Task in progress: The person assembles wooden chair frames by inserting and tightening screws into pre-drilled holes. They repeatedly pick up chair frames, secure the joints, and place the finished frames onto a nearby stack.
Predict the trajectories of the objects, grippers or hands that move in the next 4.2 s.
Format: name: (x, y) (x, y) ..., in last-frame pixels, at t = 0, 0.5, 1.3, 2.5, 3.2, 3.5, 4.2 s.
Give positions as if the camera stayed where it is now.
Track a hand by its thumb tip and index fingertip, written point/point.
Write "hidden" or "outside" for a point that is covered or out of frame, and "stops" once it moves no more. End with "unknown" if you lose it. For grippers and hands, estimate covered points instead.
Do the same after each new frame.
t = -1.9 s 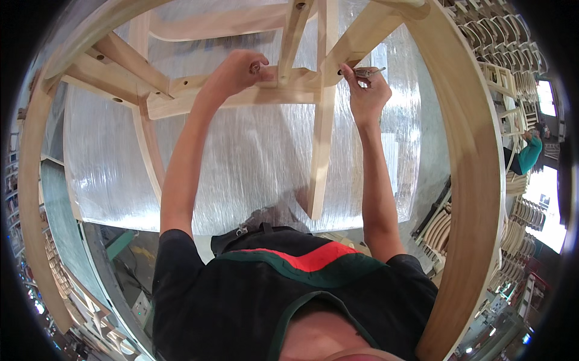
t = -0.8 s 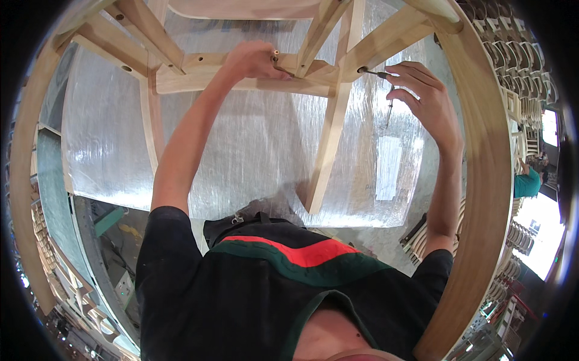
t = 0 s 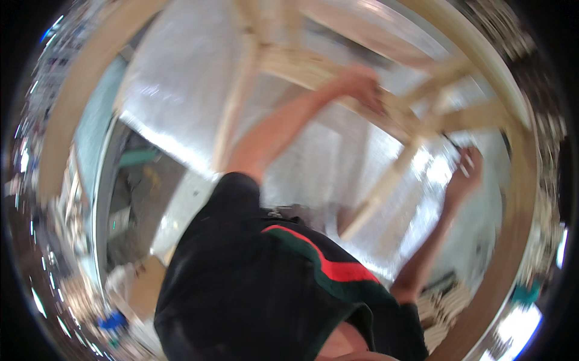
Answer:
metal hex key tool: (460, 152) (461, 142) (455, 143) (453, 142) (454, 140) (453, 141) (457, 144)
left hand: (378, 113)/(370, 94) (398, 102)/(388, 87) (379, 88)/(379, 82) (377, 89)/(380, 80) (380, 88)/(379, 80) (382, 89)/(379, 80) (379, 85)/(383, 84)
right hand: (464, 152)/(468, 145) (468, 156)/(465, 142) (449, 135)/(456, 133) (445, 132)/(446, 138) (443, 132)/(446, 132) (442, 130)/(444, 132) (467, 137)/(476, 138)

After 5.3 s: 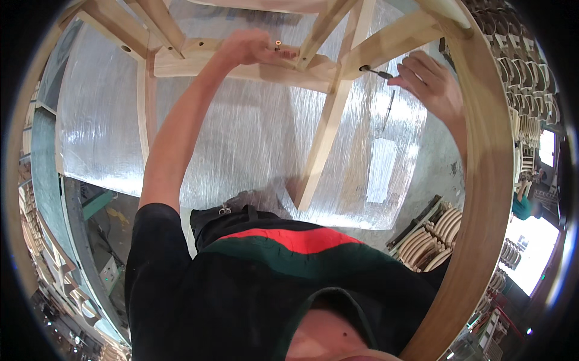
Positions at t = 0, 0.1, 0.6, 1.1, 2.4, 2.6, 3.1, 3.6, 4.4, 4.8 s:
metal bolt: (278, 45) (278, 45) (279, 45) (278, 45) (276, 41) (266, 41) hidden hidden (276, 44) (276, 44)
left hand: (290, 56)/(256, 54) (290, 56)/(255, 54) (290, 57)/(253, 52) (290, 57)/(256, 51) (287, 50)/(281, 39) (280, 53)/(274, 45) (288, 53)/(276, 44) (283, 51)/(286, 44) (278, 50)/(279, 41) (280, 49)/(280, 42)
right hand: (403, 84)/(406, 69) (402, 84)/(407, 71) (391, 80)/(412, 87) (394, 77)/(404, 92) (420, 92)/(393, 73) (398, 76)/(383, 64) (401, 56)/(384, 65) (380, 67)/(385, 58) (374, 72)/(377, 72) (369, 68)/(373, 70)

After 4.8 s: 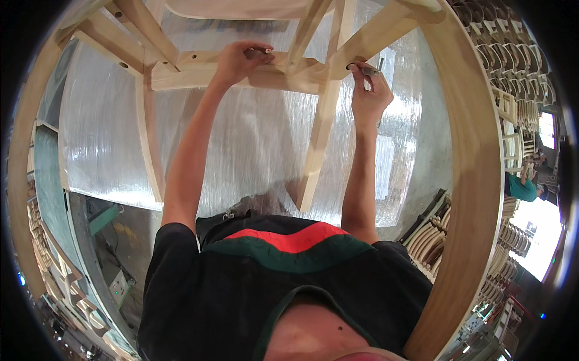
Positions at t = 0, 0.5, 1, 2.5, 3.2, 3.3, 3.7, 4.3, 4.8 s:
metal hex key tool: (369, 70) (371, 71) (371, 69) (368, 68) (366, 69) (373, 65) (334, 65) (81, 82) (105, 69)
metal bolt: (265, 51) (265, 51) (258, 51) hidden hidden hidden hidden (193, 46) hidden
left hand: (269, 57)/(269, 49) (273, 55)/(270, 49) (268, 55)/(266, 49) (266, 56)/(261, 50) (268, 57)/(268, 46) (269, 59)/(273, 48) (297, 71)/(290, 66) (99, 72)/(95, 72) (118, 59)/(113, 61)
right hand: (356, 66)/(359, 67) (354, 66)/(360, 63) (354, 65)/(361, 67) (353, 65)/(359, 68) (359, 69)/(358, 65) (366, 75)/(366, 67) (334, 67)/(331, 59) (193, 38)/(191, 33) (189, 52)/(199, 45)

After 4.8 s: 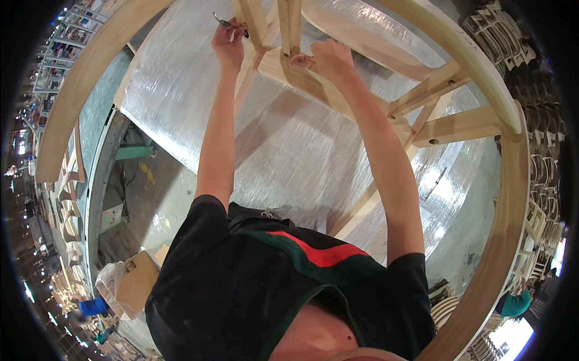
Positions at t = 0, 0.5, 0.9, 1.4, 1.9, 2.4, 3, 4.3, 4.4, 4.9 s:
wooden chair back frame: (330, 94) (330, 94) (330, 94) (330, 94) (330, 94) (330, 94) (330, 94) (330, 94) (330, 94) (341, 81)
wooden chair seat frame with front legs: (434, 25) (434, 25) (434, 25) (434, 25) (434, 25) (434, 25) (295, 8) (178, 15) (195, 11) (195, 11)
metal hex key tool: (227, 24) (227, 28) (225, 26) (227, 22) (227, 26) (230, 23) (302, 173) (171, 95) (169, 91) hidden
left hand: (243, 23)/(238, 21) (236, 23)/(227, 21) (235, 24)/(225, 20) (232, 22)/(232, 14) (238, 29)/(233, 24) (236, 26)/(236, 25) (311, 177)/(315, 180) (180, 92)/(171, 90) (175, 87)/(167, 84) (255, 56)/(258, 59)
right hand: (310, 56)/(320, 56) (316, 59)/(322, 58) (317, 59)/(323, 56) (310, 56)/(314, 59) (309, 58)/(311, 58) (313, 56)/(315, 56) (412, 28)/(435, 7) (174, 27)/(183, 15) (177, 44)/(182, 35) (355, 197)/(364, 198)

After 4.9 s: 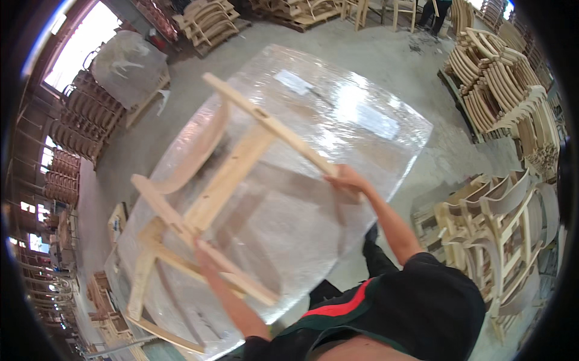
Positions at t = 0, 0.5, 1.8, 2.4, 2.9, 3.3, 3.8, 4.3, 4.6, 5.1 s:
wooden chair back frame: (231, 176) (366, 240) (471, 46) (390, 5) outside outside outside outside outside (215, 1)
left hand: (198, 235)/(203, 234) (218, 274)/(245, 261) (410, 5)/(419, 17) outside (298, 10)/(300, 12) outside outside (200, 1)/(198, 3) (201, 7)/(199, 8) (207, 10)/(207, 12)
right hand: (327, 176)/(334, 169) (415, 160)/(399, 182) (496, 56)/(489, 60) outside/(401, 4) outside outside outside outside outside outside

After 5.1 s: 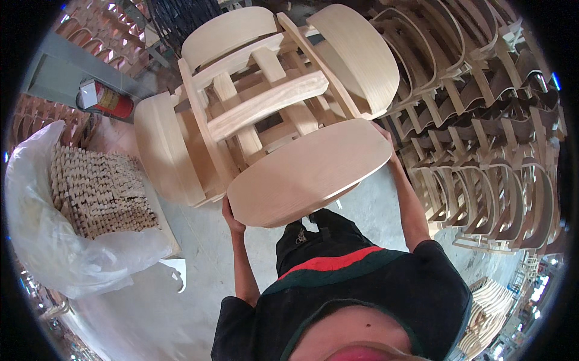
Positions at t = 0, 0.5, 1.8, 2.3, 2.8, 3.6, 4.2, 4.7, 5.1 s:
left hand: (241, 203)/(234, 190) (242, 215)/(231, 205) (393, 236)/(388, 232) (454, 292)/(454, 288) (436, 335)/(435, 331) outside outside outside outside
right hand: (370, 135)/(366, 121) (367, 149)/(366, 135) (411, 295)/(410, 292) (389, 349)/(386, 349) outside outside outside outside outside

